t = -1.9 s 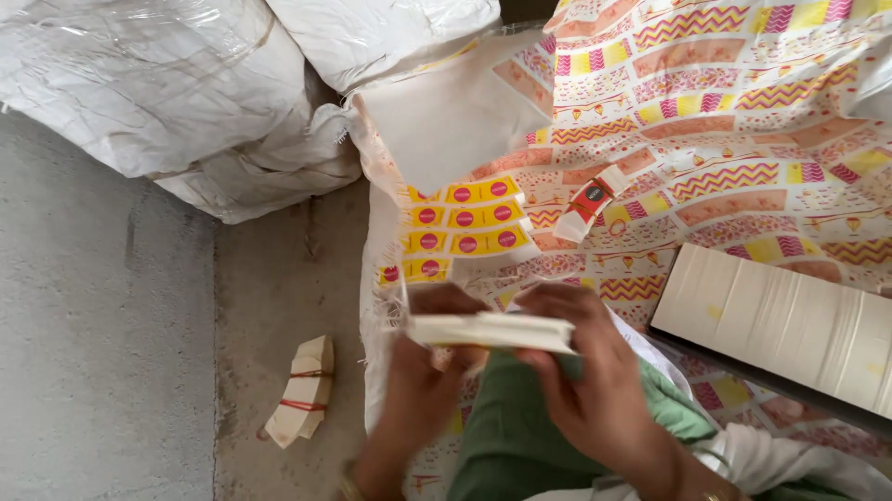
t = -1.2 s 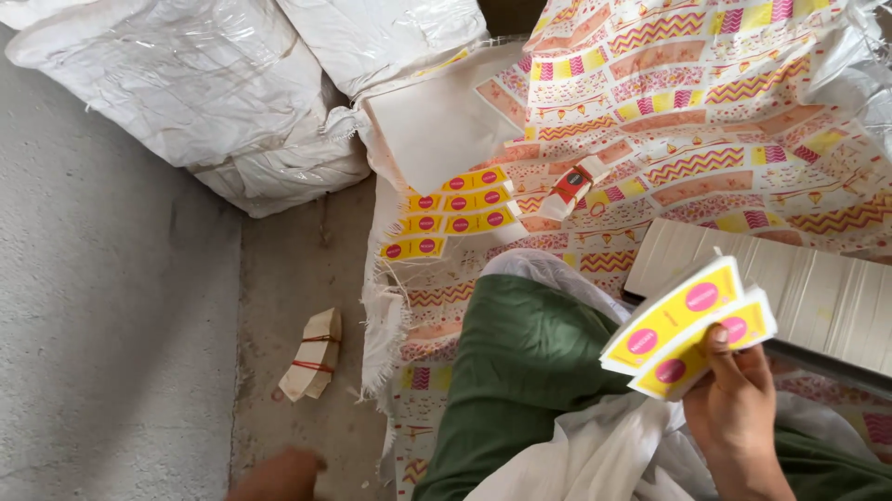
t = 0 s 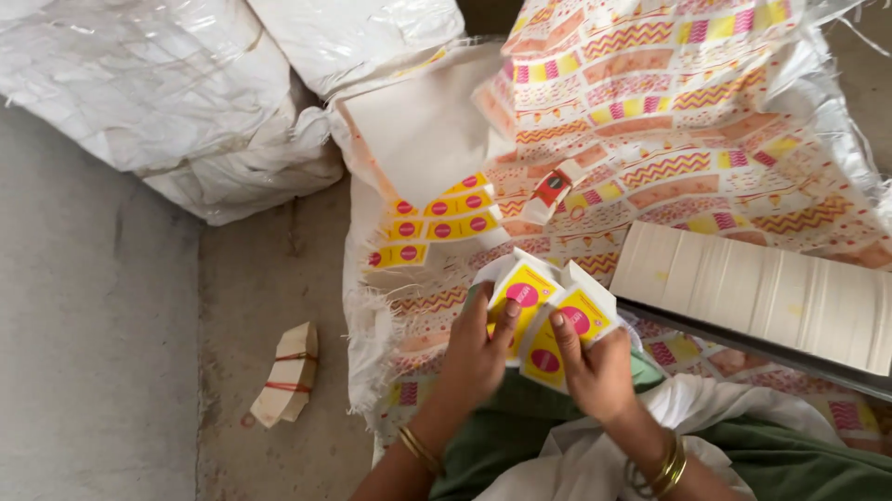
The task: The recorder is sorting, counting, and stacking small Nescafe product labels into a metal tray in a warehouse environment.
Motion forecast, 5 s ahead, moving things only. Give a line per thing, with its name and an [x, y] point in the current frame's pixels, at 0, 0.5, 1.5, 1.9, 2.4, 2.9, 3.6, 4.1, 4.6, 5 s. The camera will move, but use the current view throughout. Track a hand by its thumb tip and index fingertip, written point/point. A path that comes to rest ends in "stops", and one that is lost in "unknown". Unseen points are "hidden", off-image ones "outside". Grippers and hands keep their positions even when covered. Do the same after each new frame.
stack of yellow Nescafe labels: [549, 320] [606, 331] [601, 354] [581, 359] [581, 370] [579, 350] [599, 308] [509, 324] [490, 311] [494, 311]
left hand: [523, 310]/[518, 295] [580, 368]/[563, 322] [563, 331]/[547, 318] [568, 336]/[564, 323] [559, 322]/[563, 322] [516, 294]/[521, 301] [597, 324]/[578, 281] [479, 333]/[489, 295] [404, 314]/[427, 282] [420, 316]/[424, 275]
right hand: [555, 314]/[556, 313] [593, 331]/[605, 324] [607, 347]/[592, 345] [594, 351]/[588, 346] [604, 348]/[586, 338] [639, 327]/[623, 318] [617, 318]/[561, 305] [521, 362]/[566, 280] [515, 336]/[519, 287] [517, 336]/[519, 292]

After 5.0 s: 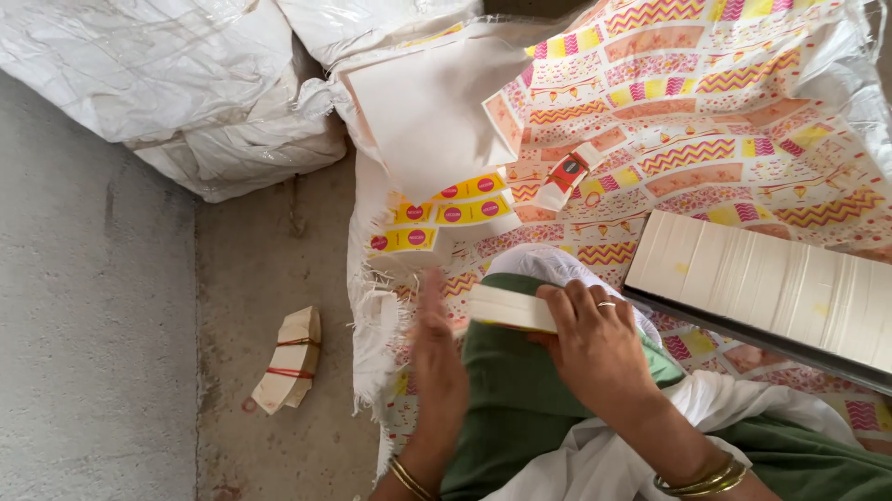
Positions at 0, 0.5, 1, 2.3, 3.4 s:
stack of yellow Nescafe labels: [516, 310] [562, 322] [544, 327] [508, 300] outside
left hand: [443, 318]/[443, 273] [553, 280]/[524, 245] [522, 278]/[516, 245] [451, 305]/[473, 267] [819, 300]/[824, 271]
right hand: [539, 337]/[543, 291] [699, 289]/[639, 246] [523, 350]/[551, 274] [521, 323]/[545, 284] outside

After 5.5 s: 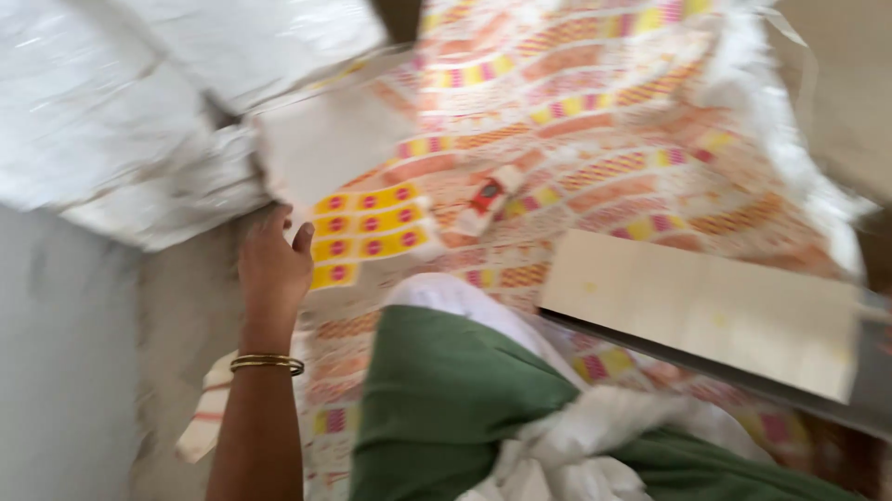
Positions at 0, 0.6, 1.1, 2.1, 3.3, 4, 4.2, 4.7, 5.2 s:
stack of yellow Nescafe labels: [389, 221] [389, 221] [389, 221] [375, 205] [382, 211] [366, 210] [374, 205] [415, 199] [445, 262]
left hand: [306, 227]/[289, 207] [382, 225]/[379, 211] [374, 227]/[376, 222] [370, 225]/[361, 197] [365, 219]/[361, 195] [359, 214]/[359, 203] [356, 213]/[358, 206] [358, 209]/[358, 198] [361, 219]/[355, 197]
right hand: [839, 272]/[843, 266] [562, 268]/[562, 252] [467, 180]/[478, 216] [386, 180]/[417, 178] [401, 181]/[418, 199] [379, 181]/[394, 195] [392, 178]/[398, 184] [445, 170]/[452, 189] [490, 205]/[488, 201]

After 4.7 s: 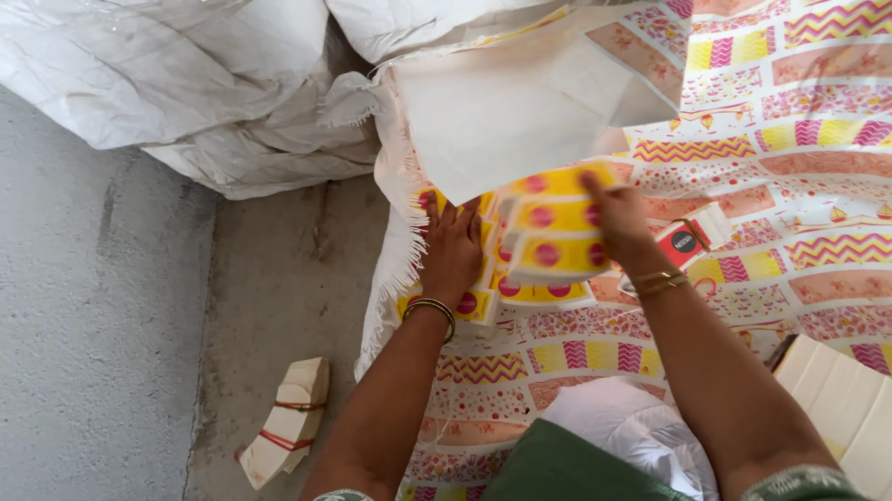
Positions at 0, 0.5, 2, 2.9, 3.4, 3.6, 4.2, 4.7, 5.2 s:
stack of yellow Nescafe labels: [560, 223] [670, 381] outside outside outside outside outside outside outside
left hand: [478, 216]/[476, 200] [477, 229]/[476, 199] outside outside outside outside outside [704, 455]/[689, 437] outside/[769, 484]
right hand: [588, 181]/[589, 204] [732, 294]/[713, 277] outside outside outside outside outside outside outside

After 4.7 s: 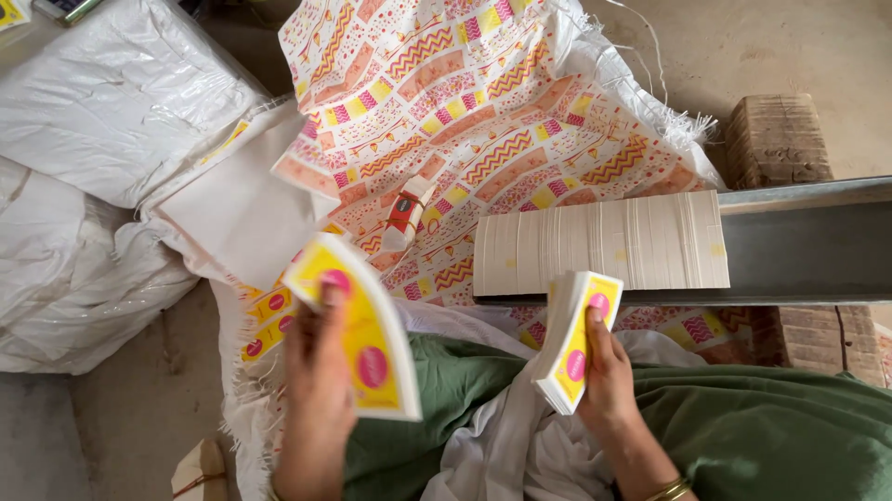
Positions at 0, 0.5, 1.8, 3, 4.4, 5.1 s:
stack of yellow Nescafe labels: [574, 341] [500, 363] [363, 392] [390, 399] [366, 383] [357, 382]
left hand: [363, 291]/[378, 294] [496, 331]/[471, 304] [284, 423]/[325, 364] [387, 385]/[340, 332] [352, 424]/[329, 365] [233, 435]/[271, 361]
right hand: [598, 315]/[559, 320] [549, 331]/[507, 321] [377, 428]/[366, 342] [398, 436]/[386, 345] [385, 417]/[379, 339] [368, 415]/[368, 335]

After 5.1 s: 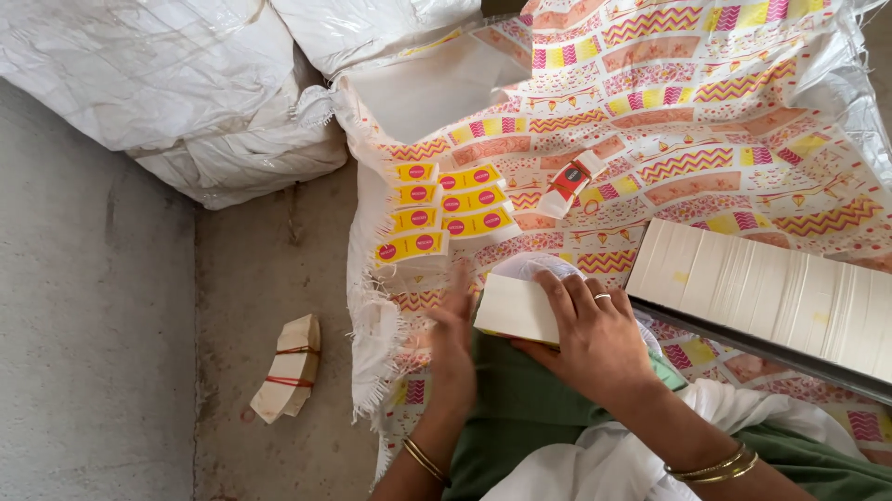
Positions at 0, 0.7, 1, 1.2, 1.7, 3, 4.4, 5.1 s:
stack of yellow Nescafe labels: [519, 309] [525, 310] [526, 308] [552, 323] [544, 310] outside outside outside
left hand: [412, 309]/[440, 260] [432, 321]/[457, 270] [447, 303]/[493, 256] [558, 274]/[533, 215] [534, 279]/[528, 242] [772, 284]/[787, 257] outside [789, 271]/[790, 229]
right hand: [517, 343]/[545, 269] [523, 338]/[547, 270] [525, 339]/[545, 271] [526, 347]/[538, 278] [532, 343]/[568, 276] outside outside outside

